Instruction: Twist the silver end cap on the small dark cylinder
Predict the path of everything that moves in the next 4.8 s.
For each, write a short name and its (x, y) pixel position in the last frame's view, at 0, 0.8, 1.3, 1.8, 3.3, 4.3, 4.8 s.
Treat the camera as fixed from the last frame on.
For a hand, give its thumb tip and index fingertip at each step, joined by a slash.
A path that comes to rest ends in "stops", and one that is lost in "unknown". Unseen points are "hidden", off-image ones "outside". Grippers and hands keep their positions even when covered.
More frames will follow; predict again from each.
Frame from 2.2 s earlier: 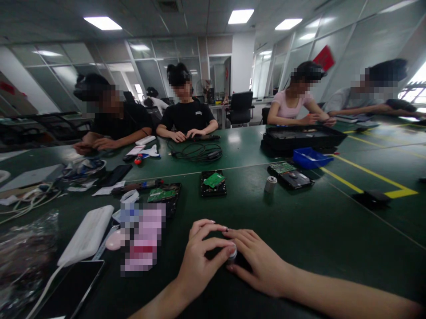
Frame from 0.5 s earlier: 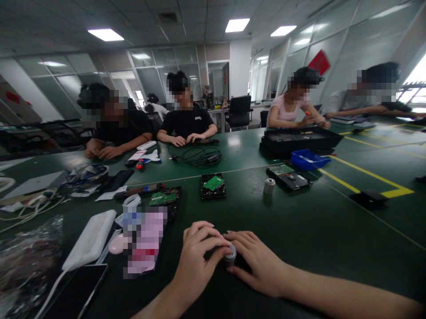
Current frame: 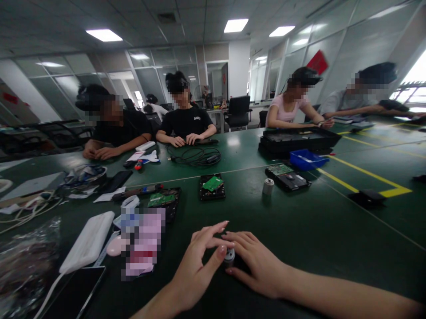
left hand: (225, 246)/(231, 236) (223, 244)/(219, 239) (210, 235)/(208, 223) (226, 246)/(225, 243) (207, 232)/(206, 227) (225, 250)/(224, 244) (225, 248)/(229, 244)

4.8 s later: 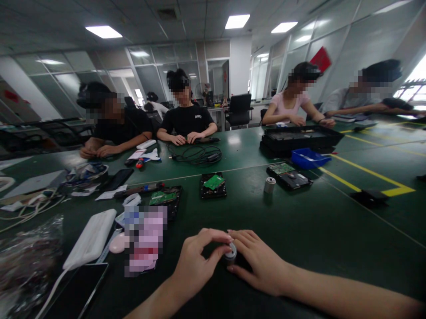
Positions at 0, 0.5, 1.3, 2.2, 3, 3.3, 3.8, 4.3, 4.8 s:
left hand: (227, 246)/(231, 242) (225, 257)/(235, 235) (226, 251)/(232, 241) (209, 230)/(209, 217) (222, 249)/(226, 233) (222, 250)/(231, 239) (227, 255)/(226, 224) (228, 249)/(231, 246) (204, 226)/(200, 227)

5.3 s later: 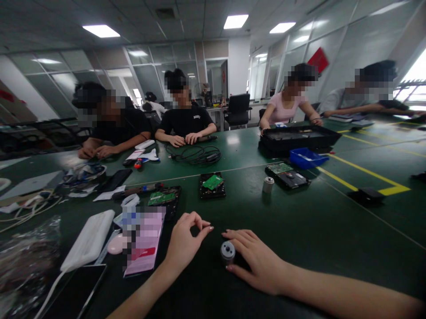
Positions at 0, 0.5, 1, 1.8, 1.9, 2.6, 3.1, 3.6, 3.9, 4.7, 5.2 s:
left hand: (210, 227)/(201, 231) (221, 246)/(216, 252) (220, 241)/(233, 241) (225, 248)/(231, 243) (223, 245)/(227, 245) (205, 234)/(207, 215) (218, 243)/(223, 237) (218, 242)/(230, 237) (213, 251)/(222, 265) (224, 248)/(232, 245) (207, 225)/(202, 229)

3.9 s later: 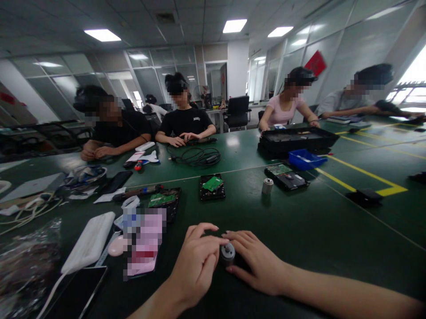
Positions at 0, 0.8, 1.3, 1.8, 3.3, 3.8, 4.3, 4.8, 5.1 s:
left hand: (213, 252)/(222, 266) (224, 249)/(232, 246) (207, 226)/(202, 230) (214, 232)/(213, 228) (225, 257)/(232, 248) (221, 248)/(227, 247) (202, 228)/(202, 222) (215, 236)/(215, 225) (221, 247)/(228, 244)

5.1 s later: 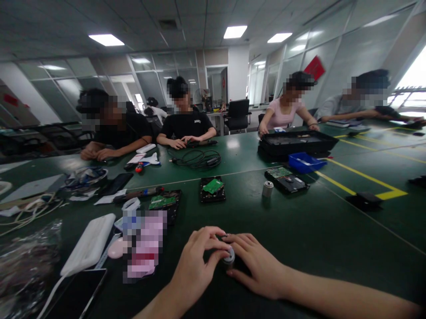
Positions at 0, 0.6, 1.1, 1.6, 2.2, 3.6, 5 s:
left hand: (222, 250)/(228, 247) (224, 251)/(230, 247) (219, 244)/(214, 243) (207, 235)/(208, 221) (220, 246)/(223, 237) (206, 229)/(204, 225) (226, 249)/(230, 246)

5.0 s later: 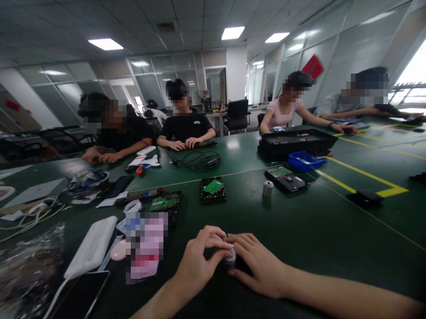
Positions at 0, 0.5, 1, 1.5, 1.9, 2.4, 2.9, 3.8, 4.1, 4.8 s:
left hand: (226, 249)/(230, 246) (223, 249)/(228, 242) (224, 255)/(232, 245) (225, 253)/(235, 236) (228, 255)/(229, 245) (228, 254)/(232, 247) (209, 232)/(209, 226) (224, 248)/(229, 246) (225, 249)/(229, 248) (221, 249)/(234, 241)

